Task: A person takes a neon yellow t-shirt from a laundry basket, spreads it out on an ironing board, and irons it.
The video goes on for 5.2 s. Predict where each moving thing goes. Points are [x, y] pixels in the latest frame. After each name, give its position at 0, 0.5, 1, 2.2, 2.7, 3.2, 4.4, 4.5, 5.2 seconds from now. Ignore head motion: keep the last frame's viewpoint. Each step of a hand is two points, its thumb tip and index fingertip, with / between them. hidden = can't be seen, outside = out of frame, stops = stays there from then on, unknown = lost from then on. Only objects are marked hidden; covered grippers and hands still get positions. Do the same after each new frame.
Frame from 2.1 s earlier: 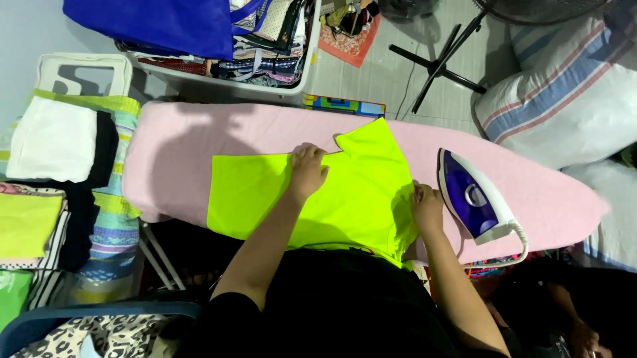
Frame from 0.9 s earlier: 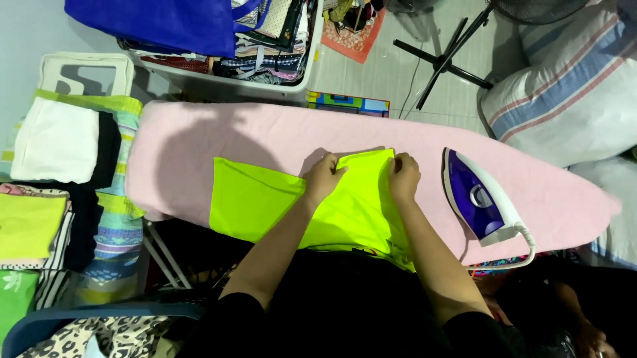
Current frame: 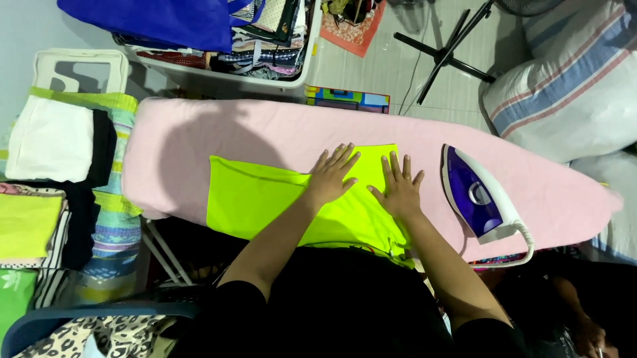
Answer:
neon yellow t-shirt: [320, 214] [307, 206] [322, 212] [321, 212] [320, 211] [321, 213] [317, 213] stops
purple and white iron: [479, 194] [476, 188] [470, 192] [383, 181] [383, 181] [378, 178] [370, 172] [370, 173] [364, 168]
left hand: [356, 178]/[359, 153] [369, 181]/[375, 156] [339, 162]/[335, 154] [334, 156]/[337, 154] [334, 166]/[331, 159] [337, 172]/[332, 169] stops
right hand: [369, 185]/[383, 159] [472, 172]/[492, 161] [468, 173]/[486, 178] [376, 171]/[393, 166] [374, 171]/[391, 168] [369, 170]/[387, 164] [360, 165]/[379, 161] [359, 164]/[379, 161] [355, 162]/[375, 159]

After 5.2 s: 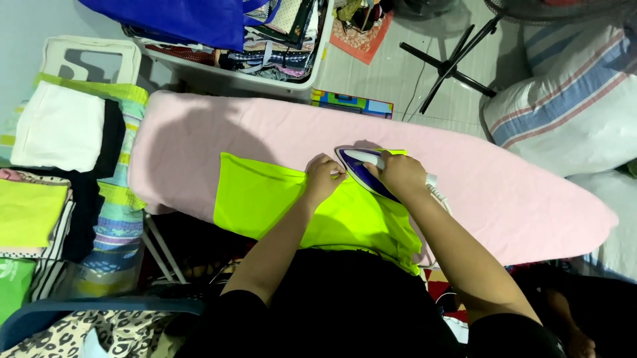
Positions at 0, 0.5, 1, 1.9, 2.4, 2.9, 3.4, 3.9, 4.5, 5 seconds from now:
neon yellow t-shirt: [323, 216] [325, 214] [325, 215] [327, 214] [327, 214] [322, 211] [319, 210] [316, 216] [348, 219] [341, 167]
purple and white iron: [376, 172] [376, 171] [376, 168] [416, 173] [474, 195] [483, 203] stops
left hand: [345, 176]/[343, 173] [344, 176]/[342, 173] [346, 175]/[343, 173] [345, 175]/[343, 173] [344, 174]/[343, 172] [308, 182]/[309, 172] [243, 165]/[240, 149] [213, 173]/[210, 177] [185, 137]/[196, 137] [257, 69]/[252, 80]
right hand: [369, 165]/[388, 163] [366, 164]/[385, 162] [363, 159]/[384, 161] [410, 151]/[433, 162] [477, 166]/[495, 184] [495, 178]/[520, 174] [396, 188]/[409, 184] [408, 196]/[406, 188] [547, 192]/[543, 189] [469, 82]/[471, 85]

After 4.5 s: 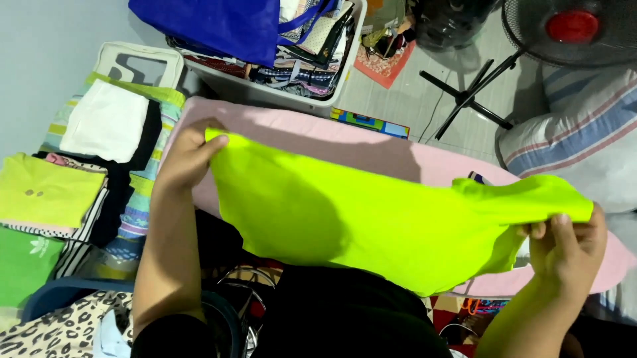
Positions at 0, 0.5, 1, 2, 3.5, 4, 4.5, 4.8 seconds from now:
neon yellow t-shirt: [368, 224] [359, 179] [353, 191] [351, 193] [354, 185] [356, 180] [385, 113] [374, 158]
left hand: [228, 135]/[235, 138] [290, 83]/[283, 93] [280, 134]/[264, 113] [274, 130]/[269, 128] [266, 204]/[257, 199] [264, 195]/[261, 188] [264, 55]/[268, 53] [252, 149]/[250, 135]
right hand: [561, 214]/[558, 211] [489, 110]/[491, 113] [446, 176]/[445, 169] [457, 173]/[458, 172] [415, 265]/[425, 265] [433, 252]/[430, 250] [550, 122]/[537, 127] [484, 211]/[480, 212]

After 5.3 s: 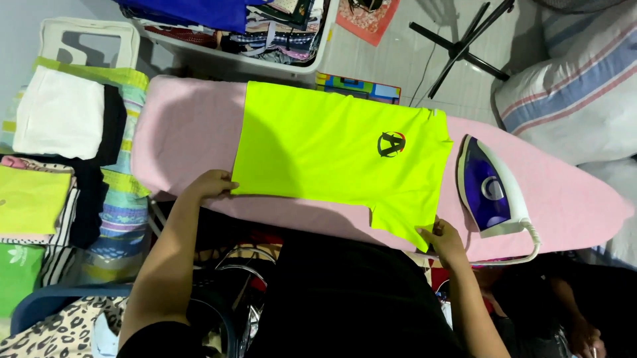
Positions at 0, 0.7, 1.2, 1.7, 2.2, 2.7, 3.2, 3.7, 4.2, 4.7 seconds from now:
purple and white iron: [492, 188] [492, 188] [491, 185] [486, 185] [441, 211] [425, 219] [423, 226] [420, 226] [419, 228] [417, 232]
left hand: [240, 185]/[237, 184] [260, 175]/[257, 155] [368, 224]/[355, 214] [370, 219]/[361, 225] [368, 225]/[359, 223] [367, 226]/[359, 227] [362, 224]/[357, 227] [364, 224]/[359, 226] [364, 229]/[358, 226] [362, 229]/[353, 233]
right hand: [413, 228]/[422, 224] [411, 242]/[415, 246] [506, 186]/[509, 182] [502, 168]/[508, 194] [445, 211]/[458, 210] [430, 232]/[438, 221] [414, 239]/[430, 231] [414, 239]/[425, 225] [414, 241]/[426, 230] [404, 236]/[421, 227]

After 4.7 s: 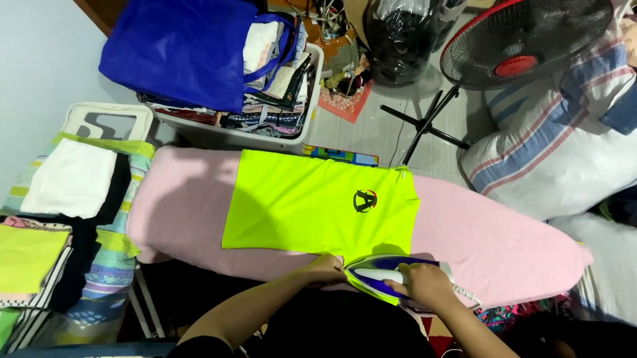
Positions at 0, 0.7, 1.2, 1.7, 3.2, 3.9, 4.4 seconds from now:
purple and white iron: [395, 276] [395, 273] [396, 273] [401, 276] [358, 221] [310, 194] [303, 187]
left hand: [346, 279]/[337, 283] [347, 278]/[334, 279] [346, 279]/[341, 280] [348, 279]/[341, 281] [239, 171]/[233, 176] [239, 174]/[235, 178] [240, 189]/[234, 193]
right hand: [385, 283]/[401, 275] [383, 277]/[402, 273] [388, 279]/[400, 270] [402, 288]/[410, 279] [350, 217]/[365, 213] [291, 184]/[313, 182] [280, 179]/[303, 178]

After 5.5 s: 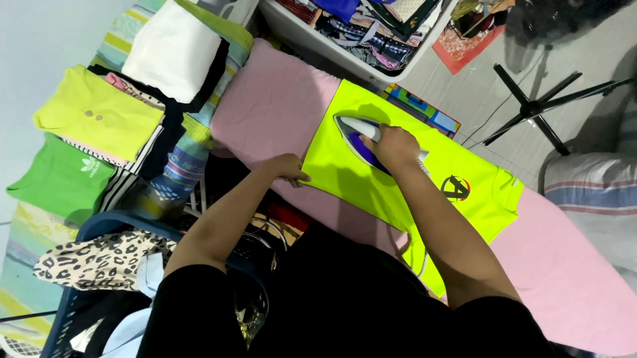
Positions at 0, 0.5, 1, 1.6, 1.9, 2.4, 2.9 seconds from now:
neon yellow t-shirt: [403, 181] [398, 184] [403, 170] stops
purple and white iron: [374, 142] [364, 152] [370, 183] [352, 174] [349, 173] [345, 173] [387, 188]
right hand: [362, 138]/[381, 136] [350, 155]/[364, 144] [363, 189]/[374, 176] [342, 179]/[355, 169] [340, 183]/[352, 170] [334, 176]/[349, 166] [375, 190]/[392, 189]

